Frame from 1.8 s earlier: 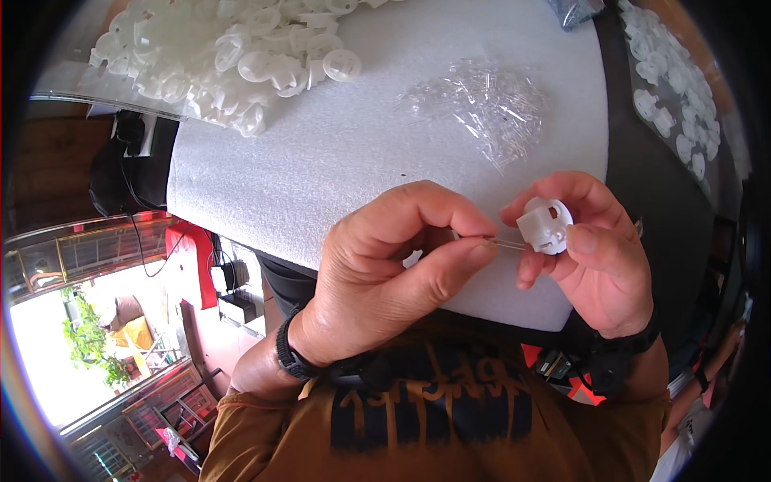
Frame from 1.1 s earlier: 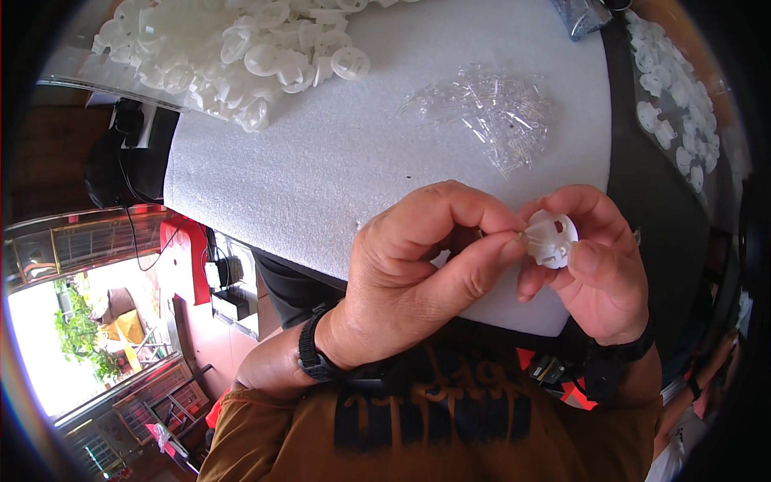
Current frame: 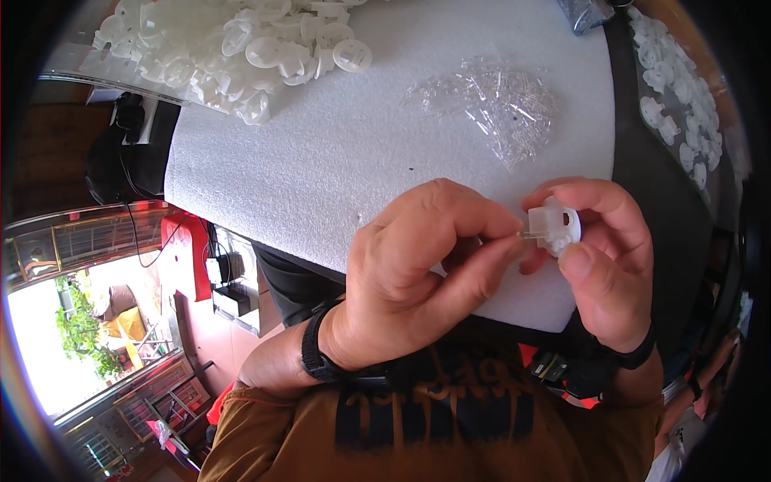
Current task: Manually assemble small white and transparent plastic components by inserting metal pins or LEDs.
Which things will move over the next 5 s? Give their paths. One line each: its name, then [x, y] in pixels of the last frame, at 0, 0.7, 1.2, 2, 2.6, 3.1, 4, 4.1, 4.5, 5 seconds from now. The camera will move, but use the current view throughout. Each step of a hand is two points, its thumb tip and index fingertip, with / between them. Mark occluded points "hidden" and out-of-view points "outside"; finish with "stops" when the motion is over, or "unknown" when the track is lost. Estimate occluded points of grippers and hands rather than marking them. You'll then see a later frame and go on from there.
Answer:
white round plastic housing: [554, 227] [552, 241] [546, 244] [543, 253] [720, 160] hidden hidden hidden hidden hidden
white round plastic housing: [352, 55] [352, 55] [352, 55] [352, 55] [352, 55] [341, 42] [517, 199] [511, 197] [502, 211] [515, 224]
clear LED with metal leads: [529, 235] [537, 255] [526, 259] hidden hidden hidden hidden hidden hidden hidden
left hand: [499, 253]/[499, 228] [517, 259]/[527, 244] [495, 262]/[512, 248] [481, 267]/[508, 255] [429, 185]/[426, 146] [357, 92]/[351, 88] [482, 224]/[483, 191] [476, 222]/[473, 185] [477, 231]/[477, 181] [473, 243]/[499, 198]
right hand: [578, 255]/[555, 186] [564, 294]/[559, 208] [567, 300]/[557, 214] [542, 307]/[541, 231] [724, 190]/[690, 113] unknown

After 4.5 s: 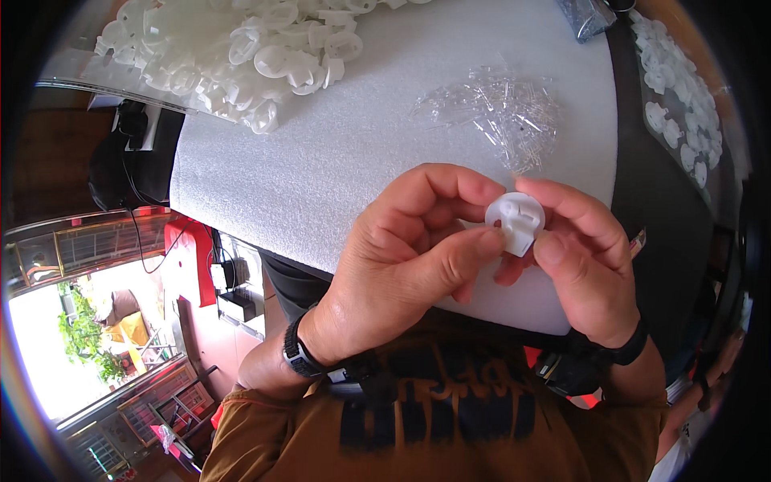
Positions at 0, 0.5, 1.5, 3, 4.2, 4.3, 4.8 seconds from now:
white round plastic housing: [516, 222] [526, 233] [525, 250] [535, 240] stops
left hand: [490, 240]/[488, 190] [484, 251]/[510, 207] [445, 126]/[445, 118] [424, 165]/[435, 149] [466, 155]/[468, 147] [465, 152]/[471, 146] [453, 155]/[485, 141]
right hand: [553, 243]/[522, 183] [565, 222]/[528, 225] [548, 266]/[500, 206] [567, 244]/[508, 199] [560, 246]/[507, 204] stops

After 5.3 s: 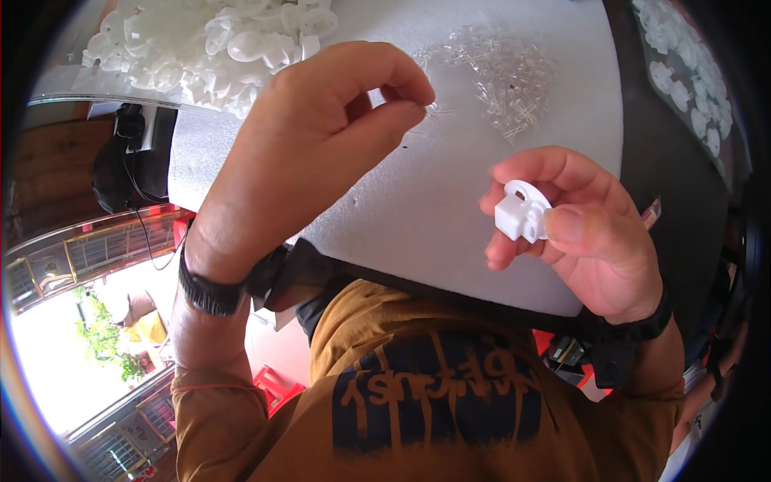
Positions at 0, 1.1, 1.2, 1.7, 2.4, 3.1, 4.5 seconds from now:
white round plastic housing: [524, 212] [522, 221] [518, 224] [520, 226] [518, 232] [511, 237] [498, 236]
clear LED with metal leads: [431, 110] [490, 226] [489, 227] [496, 233] [493, 242] [477, 243] [481, 240]
left hand: [400, 116]/[413, 103] [462, 237]/[460, 211] [466, 246]/[463, 220] [465, 252]/[468, 229] [461, 252]/[462, 237] [457, 263]/[454, 240] [446, 252]/[449, 235]
right hand: [557, 212]/[498, 167] [562, 244]/[505, 163] [559, 251]/[508, 165] [552, 257]/[512, 167] [527, 284]/[524, 196] [521, 279]/[516, 206] [507, 278]/[499, 197]

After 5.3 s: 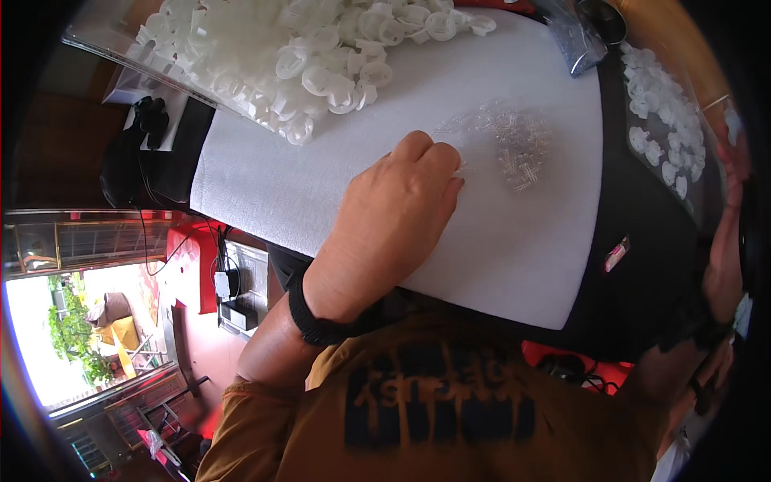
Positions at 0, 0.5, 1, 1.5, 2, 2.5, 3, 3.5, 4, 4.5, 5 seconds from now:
white round plastic housing: [376, 75] [376, 75] [373, 72] [535, 171] [541, 240] [540, 248] [541, 252] [537, 245] [533, 244] [546, 237] [542, 243]
clear LED with metal leads: hidden hidden hidden [462, 192] [458, 194] [513, 261] [531, 268] [528, 263] [525, 258] [518, 249] [526, 252]
left hand: [449, 185]/[447, 172] [448, 183]/[447, 174] [446, 195]/[455, 166] [445, 203]/[453, 185] [437, 204]/[442, 194] [483, 273]/[485, 256] [505, 281]/[517, 261] [504, 281]/[515, 263] [501, 271]/[509, 253] [490, 252]/[494, 241] [500, 260]/[506, 245]

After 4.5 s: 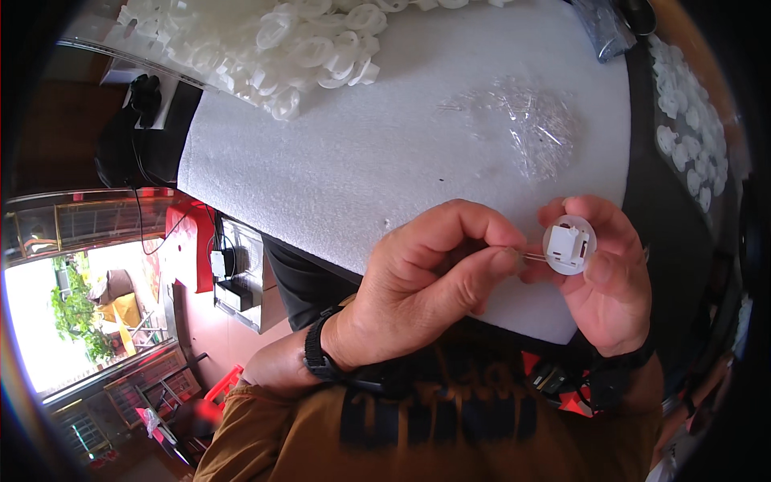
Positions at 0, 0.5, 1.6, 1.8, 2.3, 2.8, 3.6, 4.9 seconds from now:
white round plastic housing: [569, 245] [562, 252] [558, 264] [558, 265] [554, 258] [546, 258] [549, 267] hidden
clear LED with metal leads: [535, 257] [545, 262] [547, 279] [545, 280] [541, 267] hidden hidden hidden
left hand: [500, 258]/[507, 244] [513, 270]/[521, 251] [517, 284]/[531, 267] [515, 282]/[532, 267] [506, 279]/[523, 268] [512, 287]/[521, 270] [517, 278]/[525, 266] [375, 112]/[374, 83]
right hand: [601, 263]/[567, 196] [583, 289]/[584, 216] [594, 290]/[590, 248] [591, 293]/[591, 251] [576, 299]/[584, 265] [561, 298]/[569, 276] [559, 306]/[559, 250] unknown

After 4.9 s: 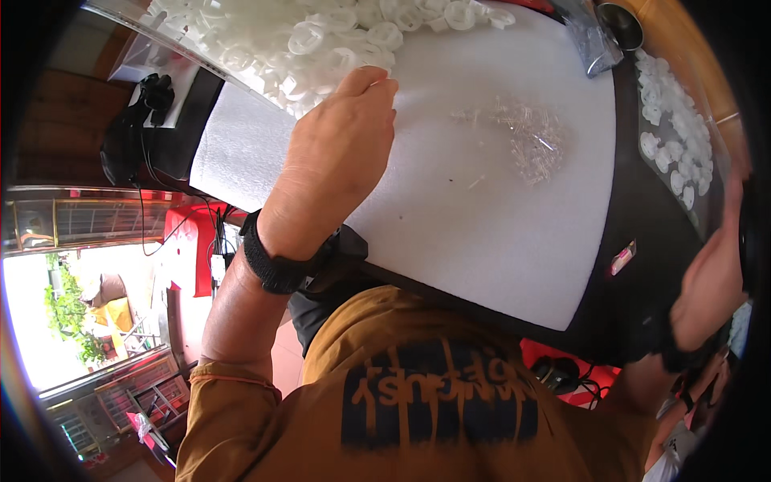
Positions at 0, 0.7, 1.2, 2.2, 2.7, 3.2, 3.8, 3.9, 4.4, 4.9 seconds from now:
white round plastic housing: [377, 74] [535, 226] [519, 249] [530, 230] stops
clear LED with metal leads: hidden hidden hidden [499, 226] [517, 236] [524, 237] [521, 240] stops
left hand: [390, 121]/[389, 96] [511, 230]/[526, 209] [468, 245]/[482, 229] [477, 215]/[485, 201] [493, 233]/[498, 220] [502, 231]/[503, 224] [502, 245]/[501, 230] [499, 247]/[496, 233] [499, 246]/[493, 237] [498, 241]/[491, 231]

